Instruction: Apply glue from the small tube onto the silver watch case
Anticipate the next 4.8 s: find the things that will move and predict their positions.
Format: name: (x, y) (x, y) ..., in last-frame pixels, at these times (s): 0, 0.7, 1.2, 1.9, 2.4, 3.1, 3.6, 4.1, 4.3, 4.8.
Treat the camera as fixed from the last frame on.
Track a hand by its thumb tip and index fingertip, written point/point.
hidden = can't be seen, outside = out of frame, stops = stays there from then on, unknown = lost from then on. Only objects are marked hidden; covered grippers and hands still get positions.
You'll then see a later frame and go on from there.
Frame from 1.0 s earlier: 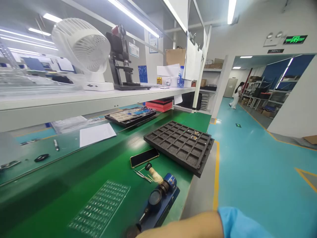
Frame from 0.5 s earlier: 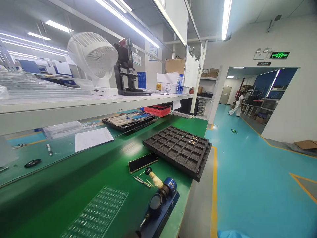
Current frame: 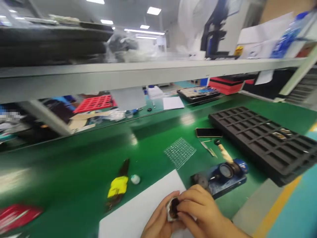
silver watch case: (173, 209) (163, 206) (110, 212) (141, 208) (156, 221) (158, 224) stops
small glue tube with teal tip: (135, 179) (135, 179) (135, 179) (165, 188) (184, 204) (184, 210) stops
left hand: (166, 204)/(176, 195) (156, 201)/(171, 194) (94, 207)/(117, 199) (146, 212)/(146, 198) (169, 231)/(163, 213) (168, 237)/(164, 218) stops
right hand: (182, 210)/(176, 212) (174, 218)/(162, 217) (142, 173)/(132, 185) (168, 179)/(165, 181) (178, 198)/(185, 205) (177, 206)/(178, 218) stops

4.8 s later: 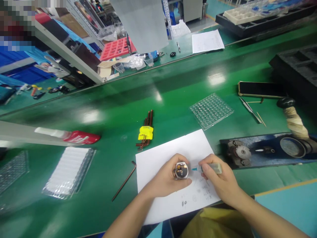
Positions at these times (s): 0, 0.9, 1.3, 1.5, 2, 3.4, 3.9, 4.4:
small glue tube with teal tip: (210, 169) (209, 169) (209, 169) (209, 169) (209, 169) (209, 170) (208, 171) (203, 165)
right hand: (201, 165)/(201, 173) (201, 165)/(199, 171) (201, 165)/(200, 172) (200, 165)/(200, 172) (200, 165)/(199, 171) (200, 167)/(198, 172) (199, 168)/(198, 171) (199, 166)/(197, 158)

